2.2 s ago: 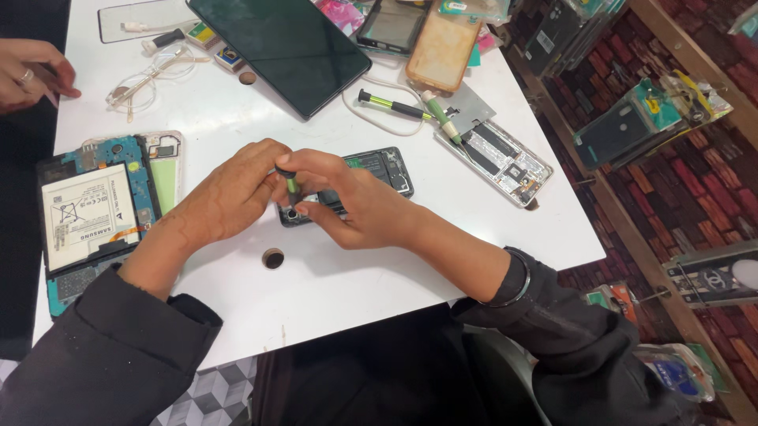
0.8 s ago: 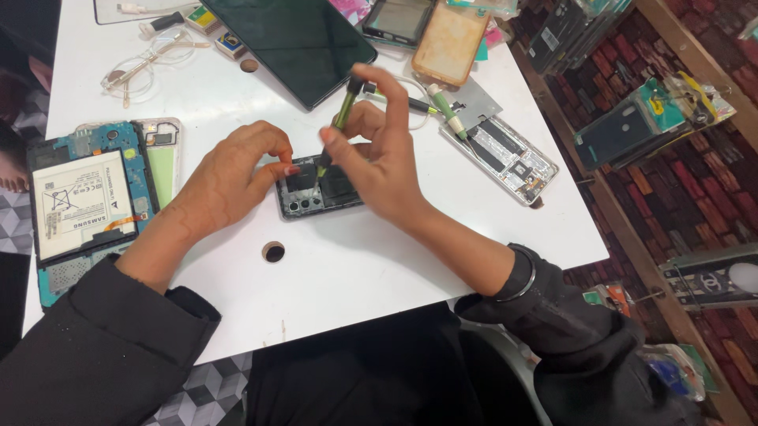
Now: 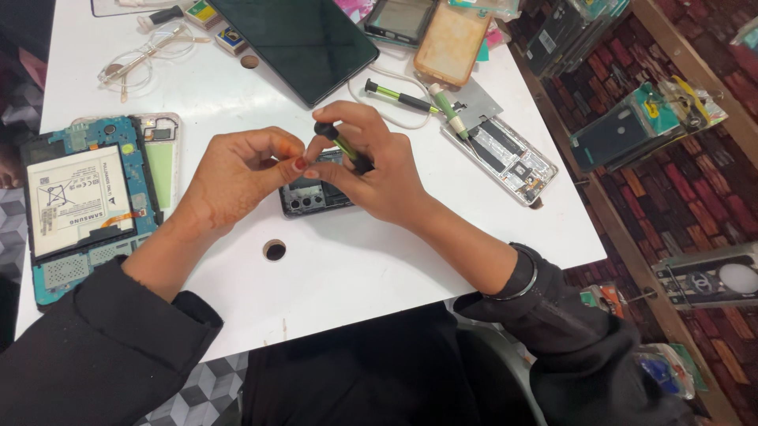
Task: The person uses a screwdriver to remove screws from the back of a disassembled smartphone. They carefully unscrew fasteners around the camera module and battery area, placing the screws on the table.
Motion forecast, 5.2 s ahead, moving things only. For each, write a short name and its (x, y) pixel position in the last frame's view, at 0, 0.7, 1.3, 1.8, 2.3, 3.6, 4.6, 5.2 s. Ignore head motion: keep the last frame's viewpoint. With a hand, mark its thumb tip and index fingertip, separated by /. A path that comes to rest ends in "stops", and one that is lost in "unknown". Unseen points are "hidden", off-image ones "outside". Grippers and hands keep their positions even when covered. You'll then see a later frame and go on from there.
green and black precision screwdriver: (348, 151) (356, 157) (374, 126) (382, 122) (382, 124) (387, 124) (379, 127) (412, 104)
black smartphone with its back removed: (338, 187) (338, 187) (338, 187) (338, 187) (338, 187) (336, 171) (332, 172) (324, 173)
left hand: (305, 165)/(306, 162) (302, 171)/(308, 172) (252, 116)/(321, 143) (238, 109)/(310, 114) (197, 88)/(296, 95) (316, 216)/(306, 171) (318, 211)/(310, 170) (309, 208)/(300, 168)
right hand: (308, 171)/(323, 113) (317, 159)/(323, 138) (329, 128)/(352, 100) (335, 119)/(358, 96) (341, 113)/(354, 94) (345, 116)/(360, 92) (342, 129)/(341, 89) (367, 119)/(384, 82)

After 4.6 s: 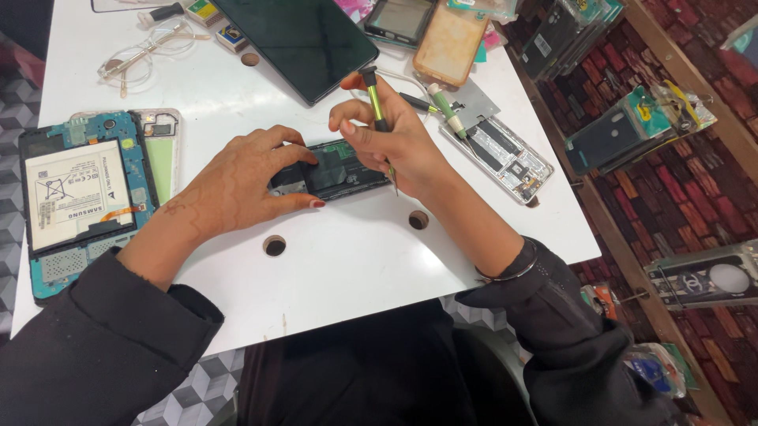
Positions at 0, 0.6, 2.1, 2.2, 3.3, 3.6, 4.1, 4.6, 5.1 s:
green and black precision screwdriver: (381, 124) (414, 101) (404, 120) (404, 120) (431, 136) stops
right hand: (344, 125)/(343, 85) (369, 116)/(386, 80) (368, 150)/(379, 114) (368, 150)/(378, 112) (393, 160)/(414, 133) (388, 162)/(409, 134) (391, 159)/(409, 132) (394, 161)/(411, 132) (393, 167)/(409, 136)

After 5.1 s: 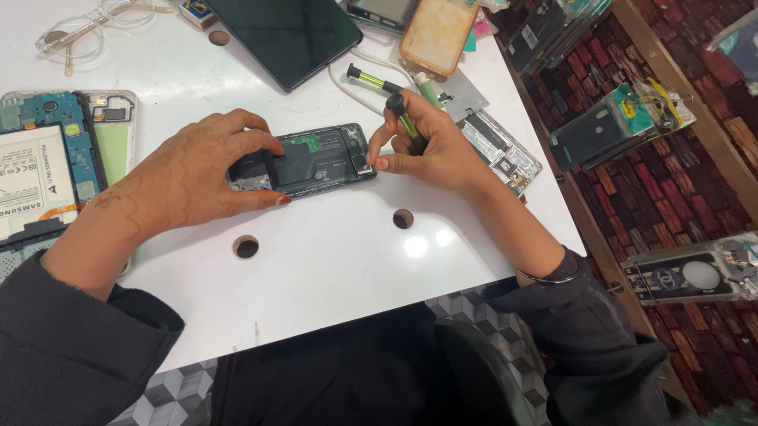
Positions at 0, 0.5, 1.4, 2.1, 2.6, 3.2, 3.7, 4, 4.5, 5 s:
green and black precision screwdriver: (412, 131) (394, 151) (399, 162) (397, 154) (395, 151) (395, 150) (425, 100) (415, 107) (398, 107) (406, 98)
left hand: (284, 204)/(275, 157) (283, 202)/(275, 154) (285, 203)/(275, 154) (285, 202)/(276, 154) (285, 202)/(276, 154) (284, 202)/(279, 155) (286, 166)/(268, 94) (160, 69)/(191, 24) (138, 64)/(174, 18) (133, 63)/(175, 8)
right hand: (375, 162)/(394, 130) (366, 175)/(377, 155) (368, 178)/(385, 161) (367, 177)/(373, 144) (364, 178)/(370, 145) (365, 180)/(372, 147) (434, 93)/(417, 92) (422, 89)/(464, 50) (384, 129)/(419, 70) (388, 130)/(433, 58)

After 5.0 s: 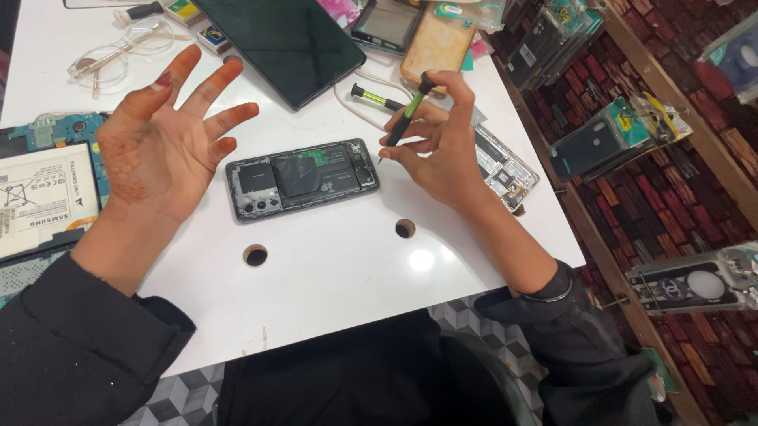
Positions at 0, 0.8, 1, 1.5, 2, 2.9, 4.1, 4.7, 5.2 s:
green and black precision screwdriver: (404, 118) (412, 118) (407, 120) (398, 131) (393, 139) (389, 156) (398, 157) (389, 156) (391, 150)
left hand: (160, 95)/(195, 46) (225, 128)/(220, 47) (264, 169)/(252, 65) (317, 253)/(332, 183) (315, 252)/(330, 183) (316, 252)/(331, 181) (293, 221)/(280, 148) (273, 229)/(271, 159) (271, 229)/(268, 159)
right hand: (388, 148)/(427, 82) (387, 146)/(442, 76) (383, 149)/(435, 78) (379, 166)/(418, 90) (378, 174)/(413, 99) (388, 179)/(416, 138) (383, 174)/(422, 128) (377, 178)/(412, 124) (385, 163)/(411, 123)

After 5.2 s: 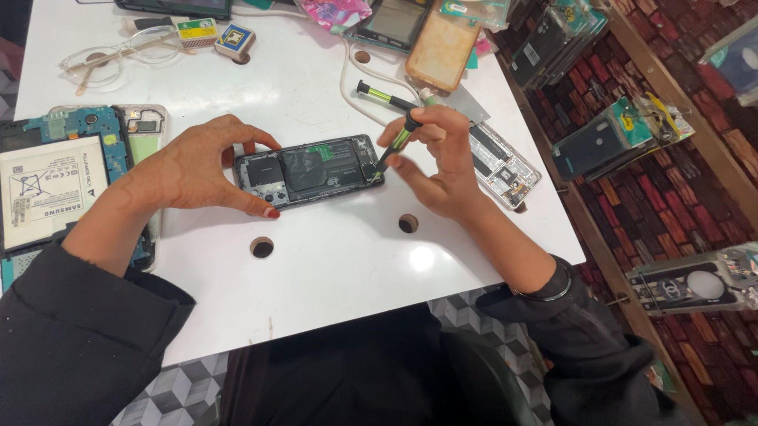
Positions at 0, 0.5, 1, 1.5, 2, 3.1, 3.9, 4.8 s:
right hand: (389, 158)/(415, 117) (402, 162)/(428, 131) (388, 174)/(415, 136) (384, 175)/(409, 129) (386, 174)/(409, 132) (383, 165)/(419, 122) (386, 165)/(419, 126) (398, 155)/(419, 127)

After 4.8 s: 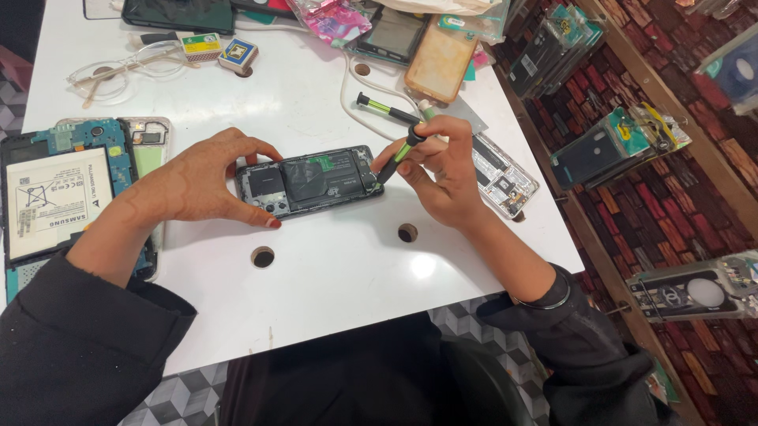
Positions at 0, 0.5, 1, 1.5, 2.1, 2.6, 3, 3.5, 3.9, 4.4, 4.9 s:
green and black precision screwdriver: (397, 157) (398, 158) (399, 158) (408, 145) (415, 136) (403, 165) (417, 160) (422, 135) (423, 129) (400, 145) (402, 139)
black smartphone with its back removed: (310, 183) (310, 183) (310, 184) (311, 184) (326, 183) (326, 179) (326, 179) (331, 185) stops
right hand: (399, 163)/(420, 136) (399, 158)/(400, 151) (391, 168)/(421, 136) (398, 151)/(444, 110) (420, 118)/(454, 90) (392, 140)/(406, 111) (404, 138)/(408, 117) (438, 109)/(457, 94) (439, 114)/(464, 88) (399, 147)/(399, 129) (395, 142)/(402, 120)

